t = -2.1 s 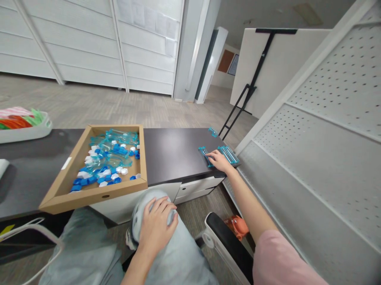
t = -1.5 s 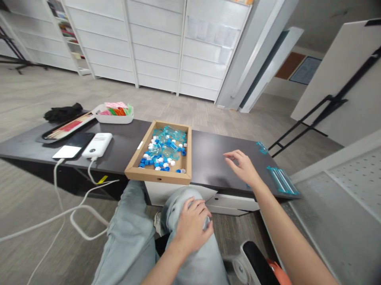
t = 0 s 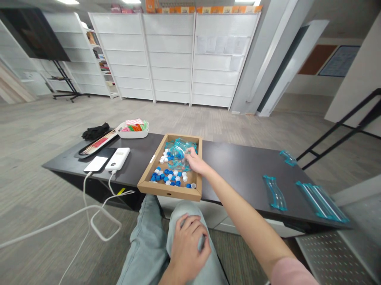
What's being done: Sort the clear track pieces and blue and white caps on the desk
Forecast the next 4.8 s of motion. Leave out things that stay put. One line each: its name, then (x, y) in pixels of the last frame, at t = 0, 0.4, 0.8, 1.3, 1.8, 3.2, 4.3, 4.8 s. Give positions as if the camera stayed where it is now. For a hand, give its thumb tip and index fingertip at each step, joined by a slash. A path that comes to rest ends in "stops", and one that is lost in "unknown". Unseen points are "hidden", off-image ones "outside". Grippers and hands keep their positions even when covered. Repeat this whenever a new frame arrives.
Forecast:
short curved clear blue track piece: (183, 154) (196, 155) (228, 155) (263, 156) (278, 158) stops
short curved clear blue track piece: hidden (192, 176) (192, 176) (192, 176) (192, 176) (185, 176) (247, 157) (251, 157)
left hand: (204, 238)/(208, 239) (207, 238)/(210, 239) (205, 235)/(211, 239) (207, 239)/(211, 238) (208, 240)/(213, 236) (211, 239)/(216, 241) (208, 237)/(213, 243) (210, 236)/(213, 239)
right hand: (181, 156)/(186, 154) (194, 157)/(196, 153) (235, 157)/(233, 149) (266, 160)/(263, 158) (278, 159)/(276, 158) (181, 182)/(185, 172) (252, 162)/(245, 158) (251, 160)/(250, 156)

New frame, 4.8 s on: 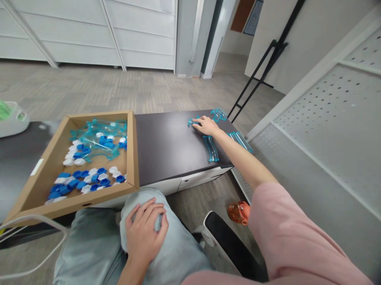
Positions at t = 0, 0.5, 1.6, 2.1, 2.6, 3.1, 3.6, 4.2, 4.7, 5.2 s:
short curved clear blue track piece: (193, 121) (196, 121) (205, 116) (205, 116) (204, 116) (209, 116) stops
right hand: (193, 125)/(193, 120) (194, 123)/(195, 117) (218, 117)/(217, 112) (219, 117)/(216, 115) (203, 117)/(203, 114) (211, 118)/(210, 116) (211, 116)/(211, 114) (210, 116)/(210, 115) (224, 102)/(222, 104) (156, 133)/(156, 133)

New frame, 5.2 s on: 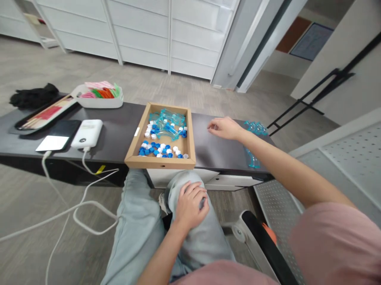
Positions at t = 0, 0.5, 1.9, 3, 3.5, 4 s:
straight clear blue track piece: hidden hidden (208, 139) (263, 159) (260, 156) (262, 156)
left hand: (201, 195)/(207, 200) (195, 196)/(202, 200) (191, 198)/(199, 200) (197, 197)/(201, 199) (194, 199)/(199, 199) (193, 199)/(198, 198)
right hand: (209, 130)/(206, 130) (174, 138)/(168, 129) (212, 143)/(208, 135) (266, 163)/(264, 155) (264, 159)/(261, 154) (266, 158)/(263, 153)

